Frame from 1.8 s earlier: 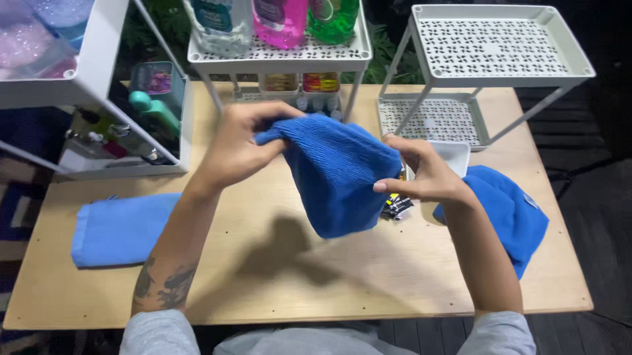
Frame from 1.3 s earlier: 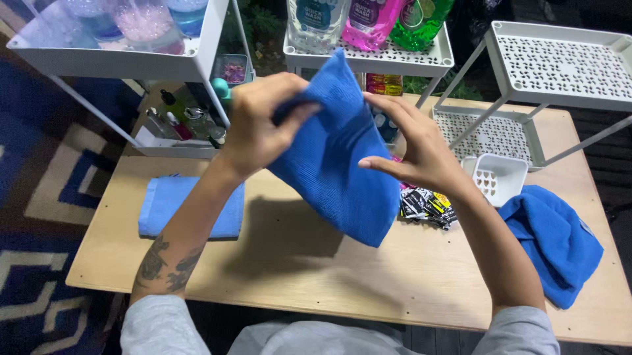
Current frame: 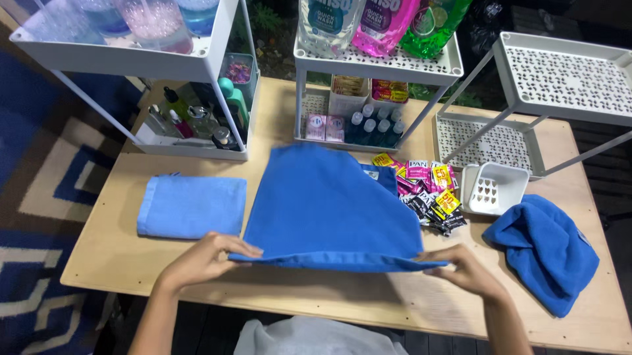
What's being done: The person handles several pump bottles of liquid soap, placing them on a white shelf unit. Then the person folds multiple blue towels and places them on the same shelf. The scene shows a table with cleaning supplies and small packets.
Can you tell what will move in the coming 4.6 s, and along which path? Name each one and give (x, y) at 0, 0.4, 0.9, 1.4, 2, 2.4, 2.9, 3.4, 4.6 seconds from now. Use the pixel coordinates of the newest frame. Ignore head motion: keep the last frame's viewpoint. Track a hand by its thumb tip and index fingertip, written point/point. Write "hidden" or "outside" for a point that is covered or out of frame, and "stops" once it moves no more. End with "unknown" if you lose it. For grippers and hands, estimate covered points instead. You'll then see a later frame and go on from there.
large blue terry towel: (331, 212) (328, 214) (327, 198) (331, 192) (333, 194) (333, 194) (336, 197) (353, 190) (345, 200)
left hand: (241, 261)/(260, 254) (244, 238)/(244, 239) (262, 173)/(254, 169) (308, 187)/(292, 160) (302, 206)/(285, 183) (270, 218)/(246, 213) (273, 206)/(264, 197) (353, 214)/(346, 192) (309, 196)/(298, 171)
right hand: (425, 273)/(420, 266) (407, 253)/(398, 247) (388, 176)/(399, 183) (366, 178)/(377, 162) (345, 196)/(355, 173) (292, 208)/(300, 180) (295, 211)/(302, 184) (345, 180)/(353, 166) (321, 200)/(325, 177)

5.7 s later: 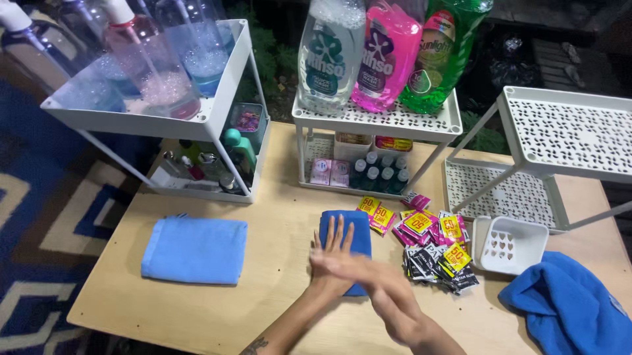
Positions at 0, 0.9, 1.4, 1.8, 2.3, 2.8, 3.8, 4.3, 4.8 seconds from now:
large blue terry towel: (348, 242) (300, 251) (191, 265) (194, 265) (206, 262) (279, 255) (610, 119) (573, 125) (573, 125)
light blue folded towel: (196, 250) (196, 250) (196, 250) (196, 250) (207, 291) (281, 287) (565, 157) (538, 132) (538, 132)
blue hand towel with label: (563, 301) (563, 301) (563, 301) (563, 301) (563, 301) (563, 301) (563, 301) (563, 301) (573, 310)
left hand: (362, 263)/(350, 226) (278, 235)/(287, 228) (154, 264)/(130, 253) (203, 251)/(185, 225) (168, 253)/(169, 264) (241, 249)/(245, 230) (562, 98)/(542, 61) outside (548, 283)/(557, 279)
right hand: (379, 300)/(343, 278) (313, 246)/(316, 220) (192, 247)/(201, 236) (192, 265)/(193, 236) (242, 250)/(251, 242) (309, 242)/(315, 226) outside outside (608, 346)/(612, 327)

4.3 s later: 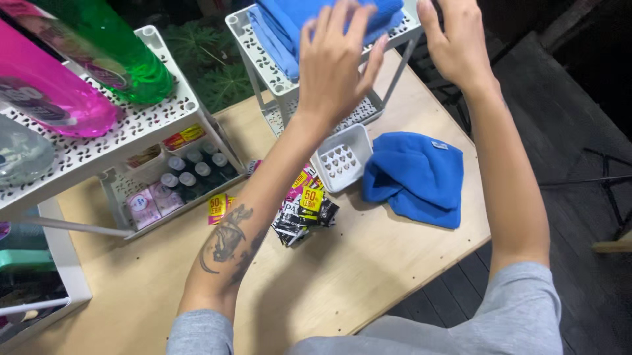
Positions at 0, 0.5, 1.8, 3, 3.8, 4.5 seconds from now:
blue hand towel with label: (405, 176) (411, 178) (210, 305) (209, 315) (202, 304) (212, 294)
left hand: (378, 47)/(362, 17) (383, 173)/(387, 166) outside (108, 332)/(100, 334) outside (127, 354)/(114, 340)
right hand: (422, 8)/outside (437, 197)/(432, 181) (269, 282)/(266, 272) (251, 263)/(249, 253) (242, 297)/(231, 264) outside/(141, 328)

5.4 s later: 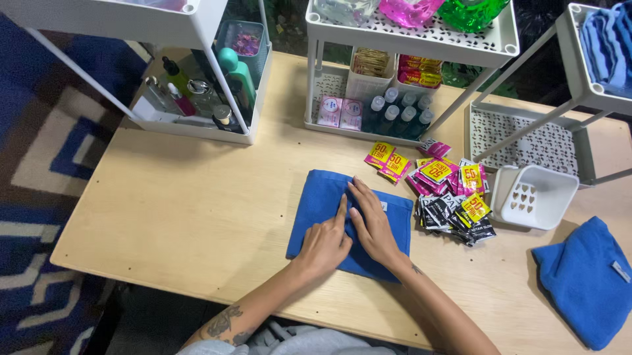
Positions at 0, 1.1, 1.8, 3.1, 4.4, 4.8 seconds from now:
blue hand towel with label: (348, 225) (326, 224) (358, 228) (280, 214) (207, 188) (207, 188)
left hand: (346, 236)/(338, 192) (293, 215)/(285, 173) (382, 260)/(375, 205) (274, 183)/(272, 167) (348, 205)/(346, 148) (548, 261)/(583, 220)
right hand: (353, 208)/(352, 182) (318, 223)/(321, 191) (374, 219)/(391, 188) (301, 203)/(310, 179) (354, 197)/(347, 180) (565, 254)/(574, 243)

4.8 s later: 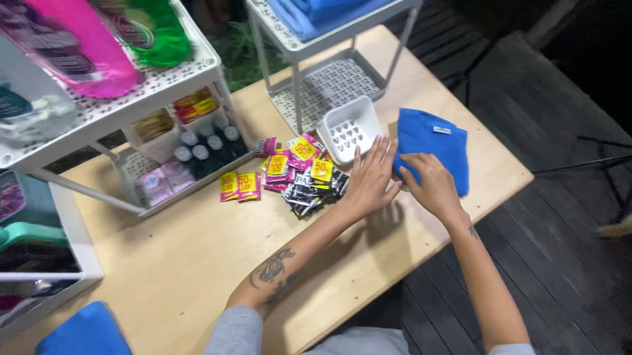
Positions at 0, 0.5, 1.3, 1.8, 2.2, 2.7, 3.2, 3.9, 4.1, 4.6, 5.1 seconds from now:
blue hand towel with label: (434, 148) (435, 152) (428, 172) (137, 219) (188, 266) (204, 255) (211, 264) (221, 269) (210, 269) (212, 286) (208, 276)
left hand: (398, 182)/(393, 139) (439, 153)/(444, 116) (384, 223)/(386, 177) (127, 252)/(101, 260) (207, 295)/(189, 284) (143, 277)/(117, 282) (152, 284)/(126, 288) (155, 258)/(129, 242) (267, 330)/(242, 296) outside/(247, 344) (211, 328)/(215, 313)
right hand: (402, 170)/(402, 157) (450, 157)/(469, 157) (445, 159)/(426, 136) (231, 185)/(210, 184) (278, 293)/(260, 269) (282, 287)/(273, 277) (281, 279)/(278, 263) (292, 259)/(289, 243) (298, 242)/(272, 235) (295, 287)/(268, 295) (265, 265)/(254, 265)

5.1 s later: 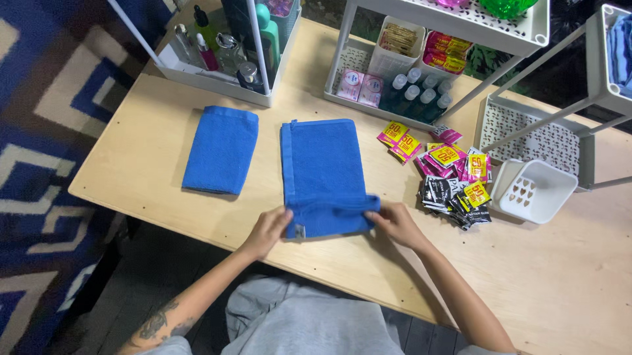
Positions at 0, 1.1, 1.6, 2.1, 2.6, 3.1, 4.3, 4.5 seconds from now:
blue hand towel with label: (326, 182) (322, 164) (317, 140) (316, 137) (307, 138) (321, 150) (212, 136) (212, 136)
left hand: (297, 218)/(300, 210) (306, 216)/(305, 185) (293, 135)/(287, 134) (324, 134)/(311, 108) (292, 132)/(275, 114) (306, 139)/(296, 112) (240, 161)/(201, 118) (243, 168)/(205, 119)
right hand: (367, 215)/(357, 207) (366, 207)/(356, 190) (346, 114)/(354, 110) (325, 130)/(325, 110) (315, 126)/(319, 111) (321, 145)/(315, 124) (220, 137)/(215, 112) (214, 140)/(211, 111)

